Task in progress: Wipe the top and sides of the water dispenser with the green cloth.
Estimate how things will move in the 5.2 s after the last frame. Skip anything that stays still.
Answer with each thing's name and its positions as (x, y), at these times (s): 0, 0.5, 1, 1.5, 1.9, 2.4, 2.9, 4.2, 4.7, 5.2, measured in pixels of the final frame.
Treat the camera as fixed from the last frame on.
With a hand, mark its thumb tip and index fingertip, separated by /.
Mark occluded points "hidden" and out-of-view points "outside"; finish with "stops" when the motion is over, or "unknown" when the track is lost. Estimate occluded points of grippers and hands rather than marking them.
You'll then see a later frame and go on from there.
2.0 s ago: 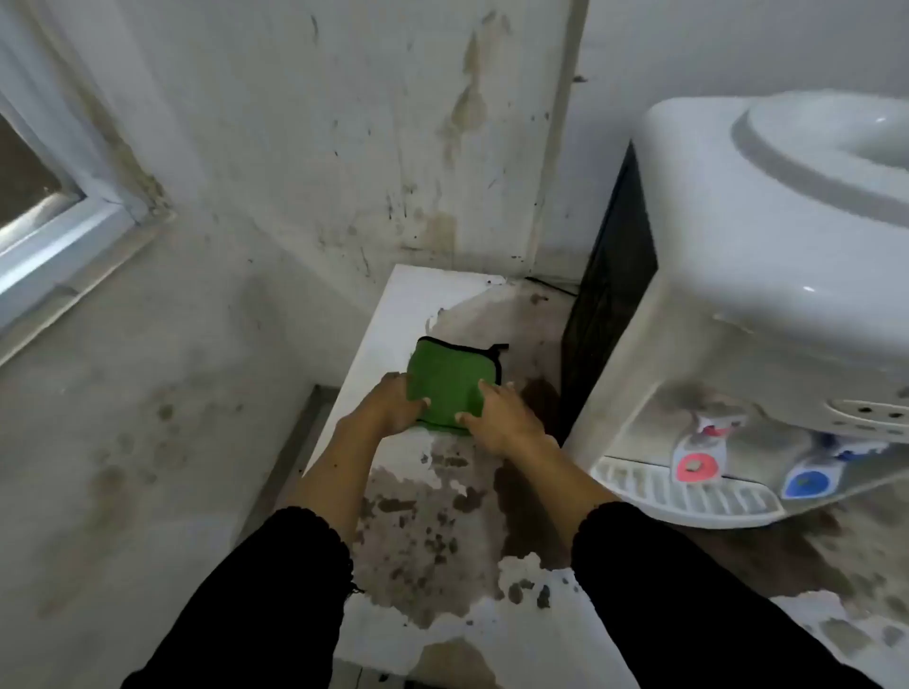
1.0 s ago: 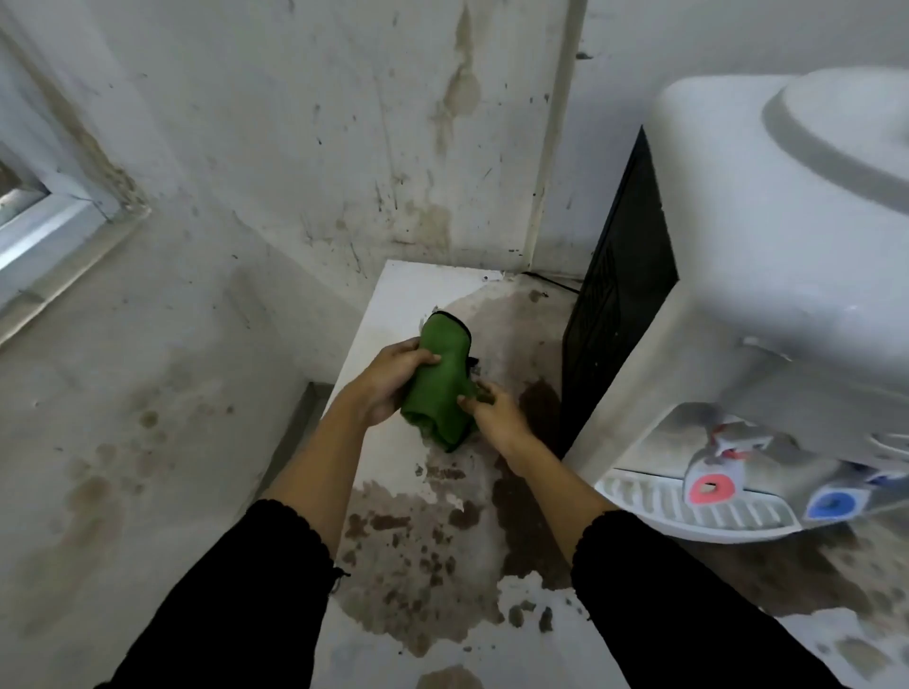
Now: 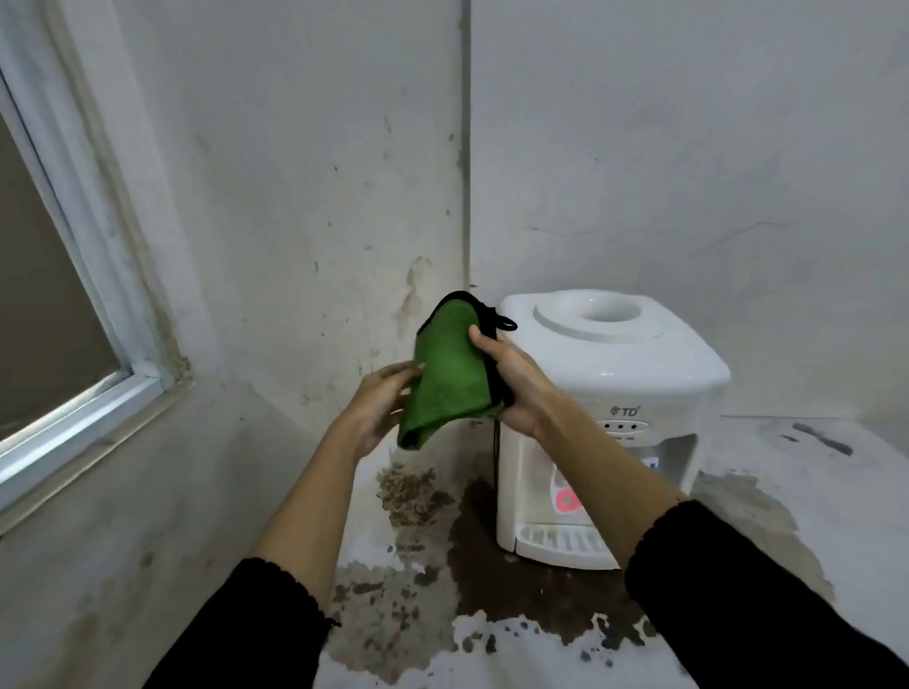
green cloth with black trim: (453, 369) (531, 343) (629, 341) (757, 334) (673, 340) (644, 352) (627, 371) (657, 393) (666, 376) (644, 366)
left hand: (422, 370)/(427, 370) (495, 308)/(517, 325) (619, 308)/(629, 298) (599, 327)/(586, 313) (571, 337)/(558, 326) (561, 347)/(559, 328) (552, 353)/(554, 338) (562, 364)/(543, 341) stops
right hand: (466, 331)/(453, 327) (531, 304)/(515, 298) (646, 311)/(615, 324) (770, 286)/(755, 303) (670, 347)/(672, 337) (634, 374)/(629, 342) (627, 402)/(610, 378) (693, 417)/(648, 395) (708, 412)/(668, 372) (668, 392)/(646, 364)

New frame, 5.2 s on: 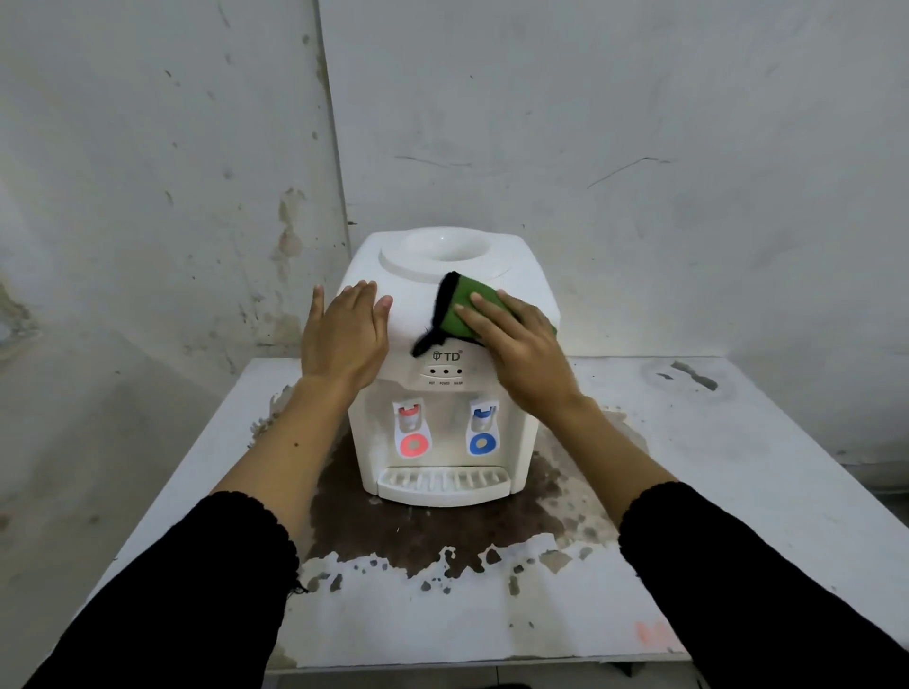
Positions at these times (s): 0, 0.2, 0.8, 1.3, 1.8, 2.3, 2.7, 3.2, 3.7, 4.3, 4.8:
green cloth with black trim: (473, 307) (508, 293) (520, 310) (520, 271) (523, 248) (521, 247) (508, 238) (531, 264) (515, 286) (491, 340) (509, 371)
left hand: (380, 300)/(368, 282) (384, 302)/(370, 286) (421, 286)/(416, 270) (451, 250)/(437, 229) (459, 263)/(450, 242) (456, 256)/(450, 246) (455, 255)/(451, 246) (452, 258)/(441, 240) (409, 293)/(395, 265) (408, 302)/(396, 268) (406, 301)/(396, 265)
right hand: (495, 334)/(470, 305) (526, 304)/(512, 282) (538, 331)/(520, 308) (526, 278)/(517, 258) (515, 239)/(515, 238) (520, 239)/(509, 238) (507, 230)/(497, 224) (538, 263)/(525, 251) (511, 298)/(509, 274) (510, 354)/(474, 339) (526, 375)/(488, 375)

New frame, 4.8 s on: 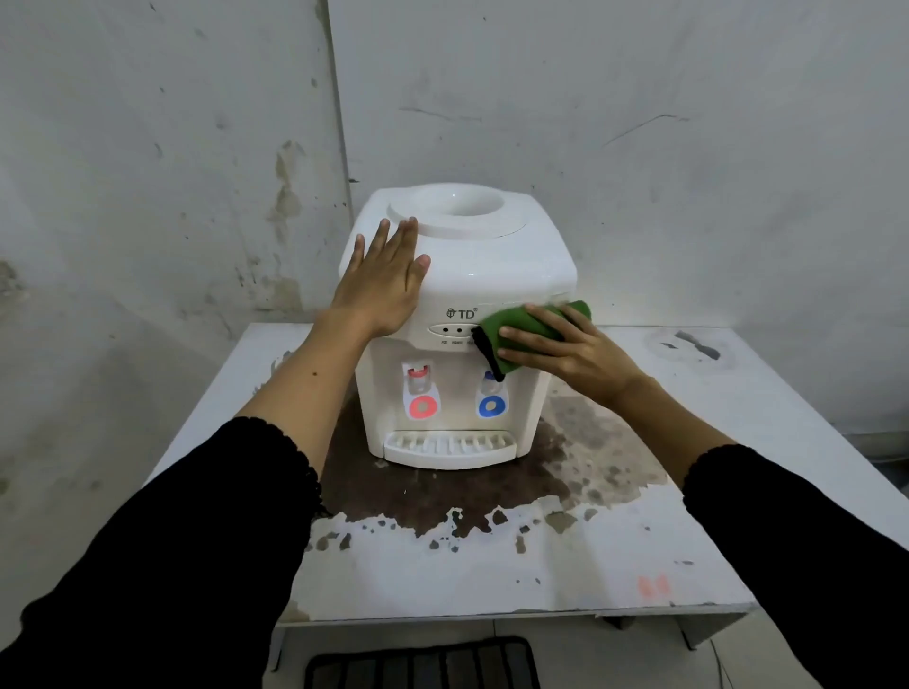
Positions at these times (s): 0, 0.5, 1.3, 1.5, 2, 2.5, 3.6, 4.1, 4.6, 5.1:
green cloth with black trim: (525, 332) (526, 330) (547, 248) (508, 262) (513, 281) (448, 285) (375, 257) (381, 253) (363, 238) (361, 239)
left hand: (419, 257)/(408, 220) (418, 256)/(407, 220) (420, 257)/(409, 218) (415, 250)/(408, 220) (504, 254)/(499, 232) (461, 296)/(439, 260) (384, 237)/(380, 213) (389, 237)/(381, 212) (373, 217)/(365, 200) (374, 212)/(372, 196)
right hand: (543, 336)/(503, 336) (543, 344)/(519, 323) (556, 272)/(537, 239) (498, 282)/(489, 245) (544, 182)/(507, 201) (514, 236)/(510, 219) (454, 261)/(475, 228) (457, 223)/(474, 201) (465, 235)/(475, 205) (463, 230)/(471, 205)

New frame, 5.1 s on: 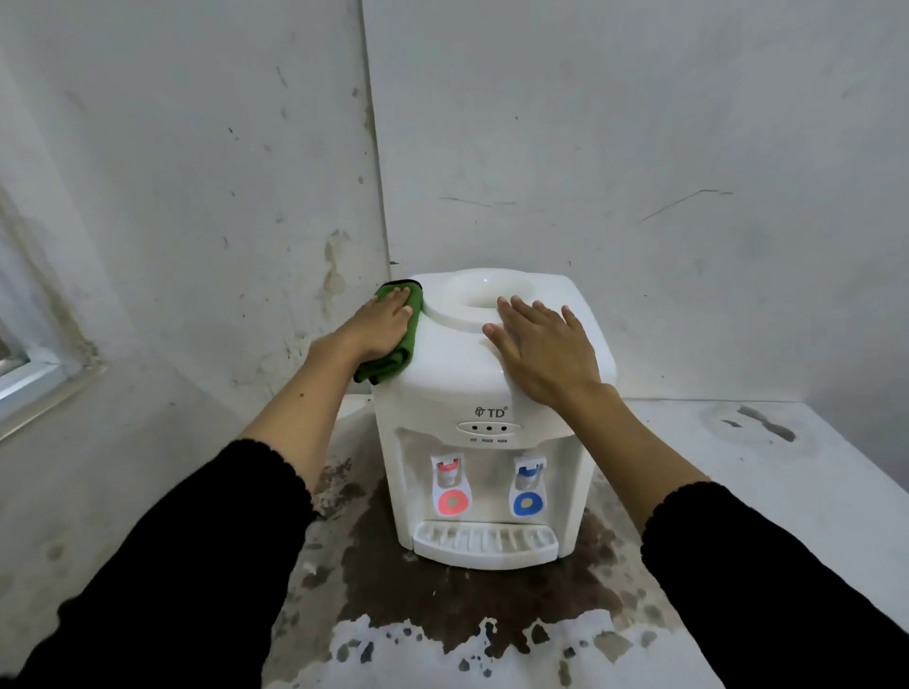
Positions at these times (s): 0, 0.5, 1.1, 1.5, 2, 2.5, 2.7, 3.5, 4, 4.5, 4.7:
green cloth with black trim: (393, 330) (406, 291) (402, 300) (397, 313) (434, 349) (439, 355) (441, 380) (498, 323) (495, 308) (508, 308) (541, 287)
left hand: (405, 305)/(405, 287) (424, 273)/(435, 264) (417, 280)/(429, 270) (409, 292)/(413, 277) (458, 357)/(451, 310) (459, 348)/(460, 320) (434, 313)/(459, 306) (405, 290)/(412, 280) (450, 314)/(438, 291) stops
right hand: (492, 326)/(501, 297) (513, 297)/(541, 276) (515, 299)/(542, 277) (518, 300)/(545, 279) (565, 319)/(568, 317) (538, 348)/(526, 308) (480, 358)/(458, 328) (509, 310)/(499, 283) (495, 309)/(505, 305) (513, 321)/(500, 295) (552, 300)/(541, 285)

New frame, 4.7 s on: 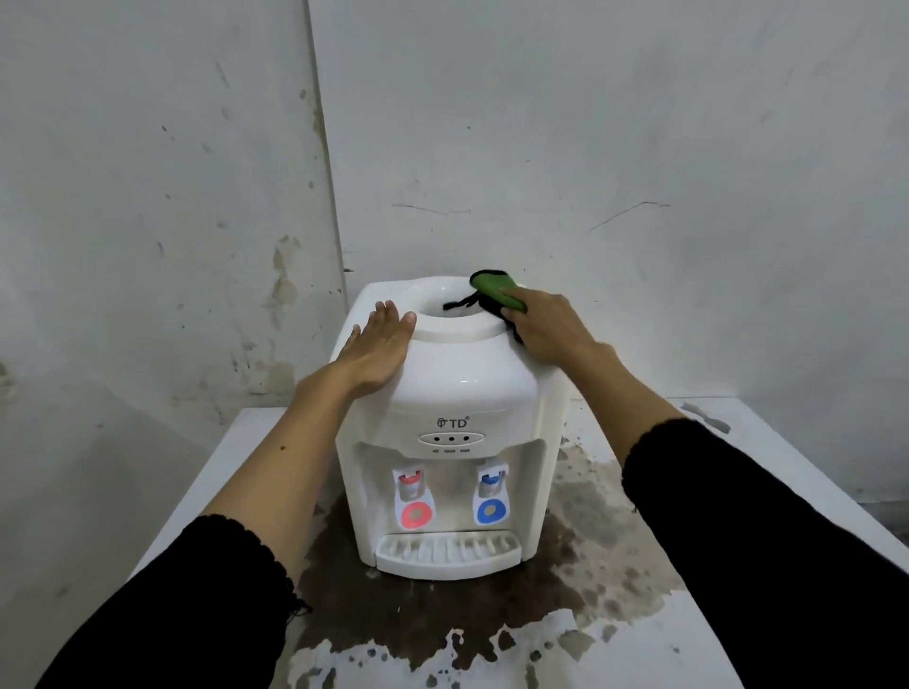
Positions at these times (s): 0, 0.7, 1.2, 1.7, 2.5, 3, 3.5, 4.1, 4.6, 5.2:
green cloth with black trim: (498, 296) (466, 278) (406, 284) (402, 311) (380, 388) (384, 416) (478, 451) (520, 422) (561, 445) (560, 445)
left hand: (408, 319)/(390, 302) (405, 321)/(388, 304) (384, 330)/(362, 314) (370, 325)/(349, 299) (318, 345)/(350, 343) (342, 358)/(347, 334) (398, 391)/(384, 338) (408, 387)/(387, 342) (414, 387)/(384, 340) (424, 397)/(397, 342)
right hand: (509, 308)/(499, 293) (469, 282)/(473, 284) (413, 289)/(400, 282) (412, 303)/(383, 301) (379, 433)/(368, 423) (398, 450)/(379, 454) (489, 458)/(445, 454) (527, 447)/(510, 417) (561, 439)/(577, 409) (560, 434)/(578, 400)

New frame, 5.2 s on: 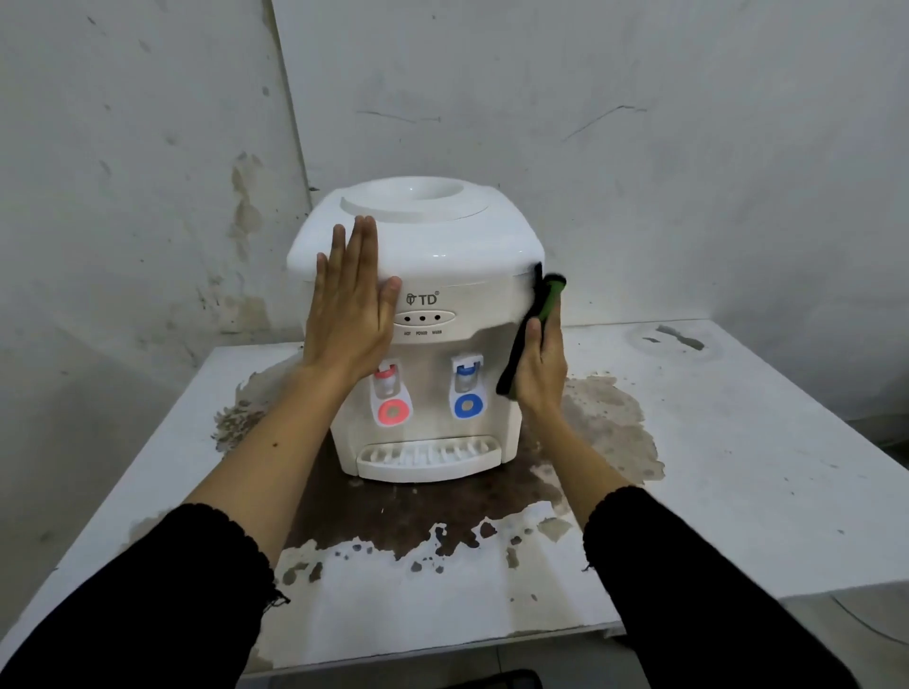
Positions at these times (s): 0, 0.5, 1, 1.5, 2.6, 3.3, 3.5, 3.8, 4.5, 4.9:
green cloth with black trim: (534, 330) (527, 362) (521, 390) (522, 391) (512, 423) (330, 334) (329, 310) (326, 306) (306, 317) (307, 306)
left hand: (392, 274)/(360, 215) (394, 274)/(359, 212) (390, 276)/(362, 215) (409, 305)/(382, 248) (469, 401)/(466, 387) (314, 293)/(302, 273) (321, 278)/(267, 275) (344, 304)/(310, 267) (306, 311)/(276, 277) (308, 301)/(272, 264)
right hand: (533, 316)/(551, 285) (537, 341)/(550, 316) (514, 380)/(541, 353) (508, 395)/(533, 361) (501, 419)/(530, 381) (383, 292)/(381, 243) (374, 267)/(380, 222) (374, 271)/(381, 227) stops

